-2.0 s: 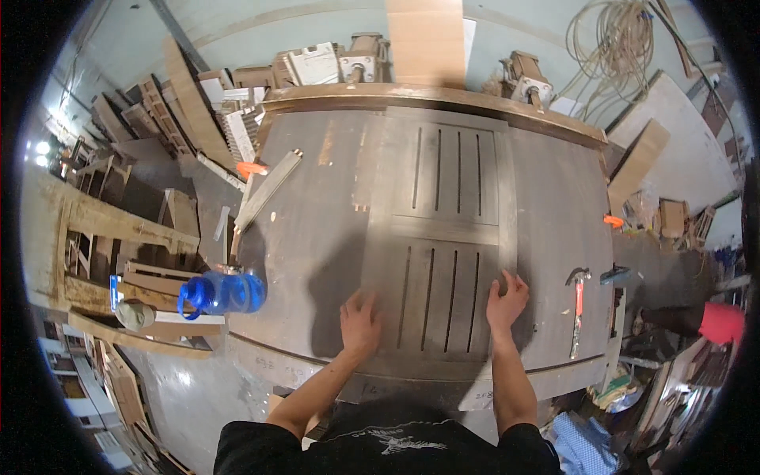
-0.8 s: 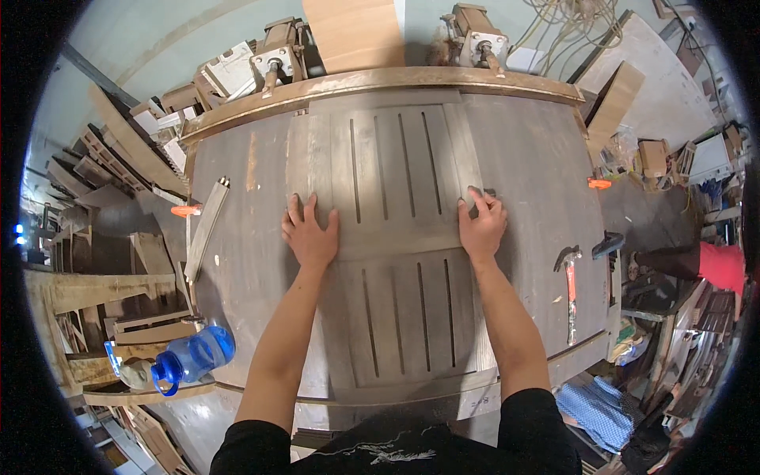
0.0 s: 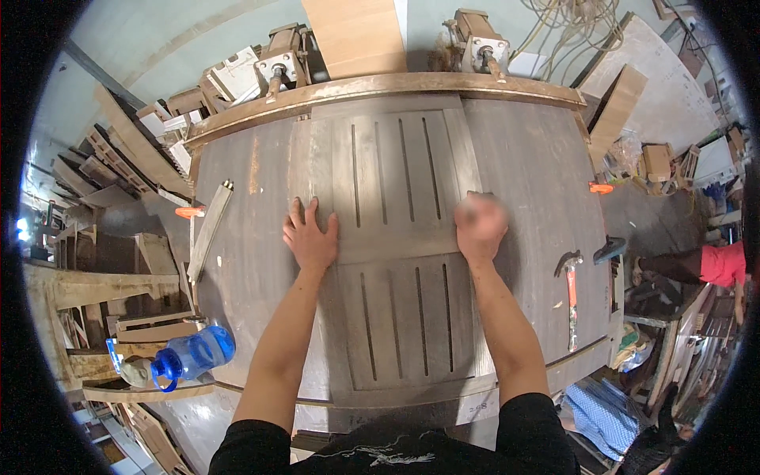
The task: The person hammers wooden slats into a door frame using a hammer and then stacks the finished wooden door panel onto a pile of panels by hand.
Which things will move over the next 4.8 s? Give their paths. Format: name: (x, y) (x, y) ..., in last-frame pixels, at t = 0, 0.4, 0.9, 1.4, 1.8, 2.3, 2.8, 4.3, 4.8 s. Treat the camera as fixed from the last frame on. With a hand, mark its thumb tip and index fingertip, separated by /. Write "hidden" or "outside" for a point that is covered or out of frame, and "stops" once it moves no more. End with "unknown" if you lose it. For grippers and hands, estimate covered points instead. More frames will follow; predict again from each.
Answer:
slatted wooden door panel: (398, 245) (399, 244) (399, 244) (399, 249) (396, 247) (405, 240) (411, 275) (446, 337) (414, 344)
claw hammer with orange handle: (572, 296) (572, 296) (572, 296) (572, 296) (572, 296) (572, 296) (572, 296) (587, 295) (563, 468)
left hand: (333, 217)/(313, 199) (335, 218)/(315, 200) (333, 218)/(313, 201) (333, 219)/(313, 203) (333, 223)/(313, 204) (351, 356)/(323, 334) (353, 390)/(338, 360) (331, 382)/(304, 345) (347, 352)/(294, 312)
right hand: (464, 209)/(472, 195) (462, 210)/(473, 195) (458, 187)/(471, 168) (446, 123)/(463, 109) (459, 202)/(482, 176) (471, 357)/(507, 340) (512, 372)/(516, 356) (583, 303)/(577, 309) (593, 437)/(629, 402)

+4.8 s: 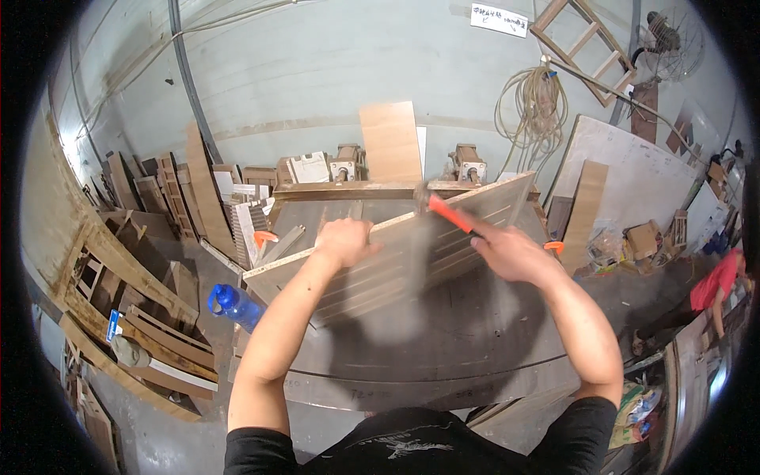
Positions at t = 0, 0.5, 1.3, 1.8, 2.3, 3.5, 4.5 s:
slatted wooden door panel: (410, 255) (398, 252) (354, 266) (409, 281) (339, 255) hidden outside
claw hammer with orange handle: (457, 218) (449, 213) (539, 344) stops
left hand: (381, 248)/(360, 235) (382, 245)/(362, 233) (298, 247)/(284, 254) (330, 281)/(317, 289) (280, 417)/(278, 418) outside outside
right hand: (483, 236)/(473, 201) (476, 232)/(463, 201) (507, 346)/(514, 334) (431, 348)/(407, 347) (427, 325)/(419, 328) (197, 464)/(193, 463) outside

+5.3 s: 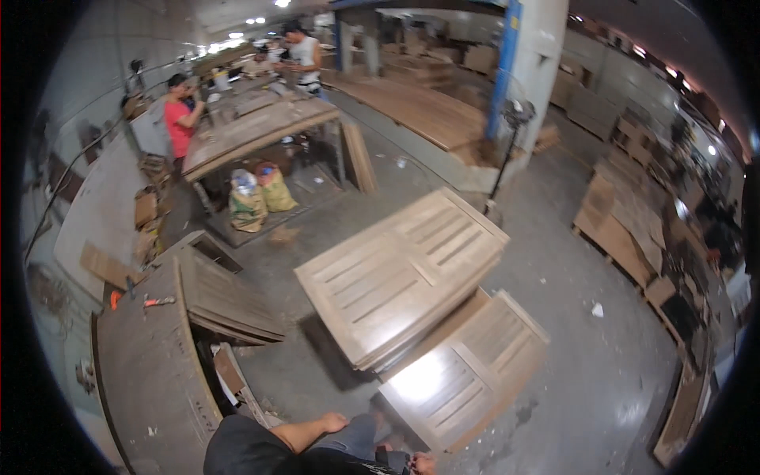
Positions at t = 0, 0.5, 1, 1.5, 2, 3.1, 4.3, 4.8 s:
slatted wooden door panel: (228, 299) (228, 299) (228, 299) (222, 288) (210, 288) (107, 270) (161, 417) (163, 420)
left hand: (352, 421)/(350, 421) (297, 408)/(299, 407) (196, 355)/(185, 349) (201, 365)/(192, 361) (211, 274)/(206, 274) (148, 389)/(147, 392) (191, 441)/(186, 452) (178, 449)/(176, 458)
right hand: (421, 447)/(417, 452) (405, 406)/(407, 413) (277, 331)/(277, 332) (203, 288)/(209, 292) (238, 319)/(239, 321) (149, 248)/(153, 246) (153, 376)/(146, 370) (139, 372)/(134, 368)

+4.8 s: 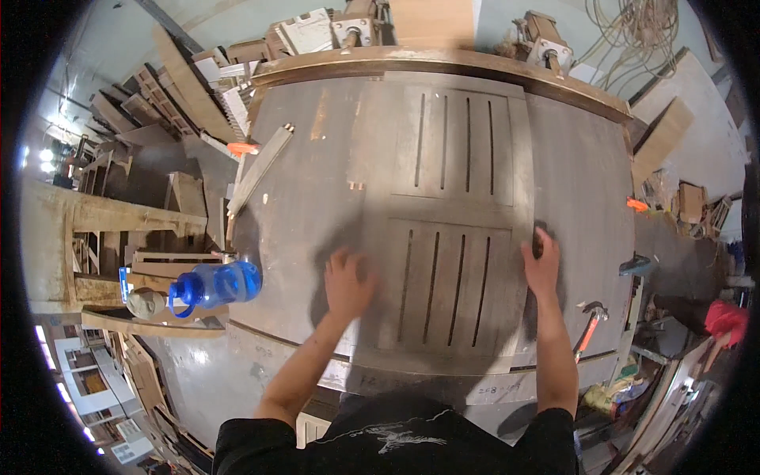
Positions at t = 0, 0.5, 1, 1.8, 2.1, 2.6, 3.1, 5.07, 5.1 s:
slatted wooden door panel: (449, 213) (462, 191) (469, 197) (471, 198) (464, 212) (433, 259) (415, 413) outside outside
claw hammer with orange handle: (585, 336) (585, 336) (585, 336) (585, 336) (585, 336) (585, 336) (585, 336) (620, 383) (616, 371)
left hand: (375, 271)/(362, 252) (393, 176)/(370, 155) (392, 177)/(372, 157) (389, 175)/(370, 156) (383, 190)/(364, 163) (372, 308)/(356, 284) (299, 291)/(294, 258) (477, 305)/(438, 272) (472, 306)/(434, 273)
right hand: (525, 244)/(536, 229) (516, 188)/(524, 180) (516, 188)/(524, 184) (515, 185)/(522, 183) (503, 220)/(527, 196) (501, 325)/(527, 312) (469, 367)/(478, 354) (654, 409)/(699, 370) (642, 404)/(677, 359)

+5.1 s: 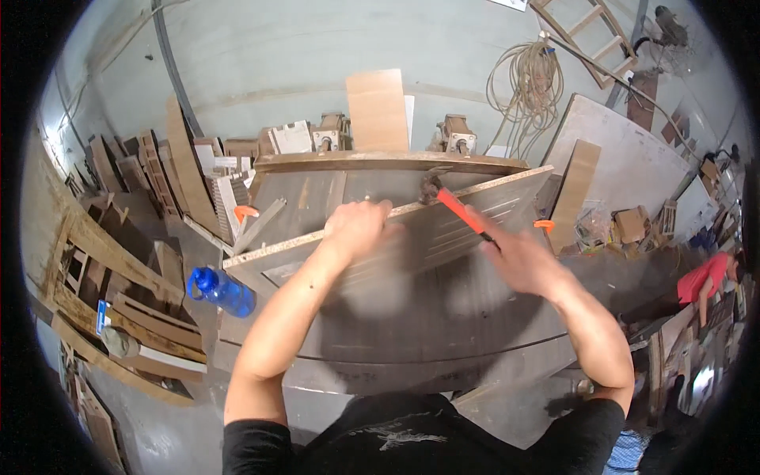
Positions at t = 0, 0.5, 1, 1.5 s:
claw hammer with orange handle: (463, 213) (467, 208) (518, 324) (518, 338)
left hand: (395, 229)/(375, 218) (396, 228)/(374, 219) (289, 238)/(272, 230) (296, 243)/(280, 249)
right hand: (502, 228)/(490, 190) (494, 239)/(485, 200) (517, 341)/(523, 327) (411, 330)/(408, 331)

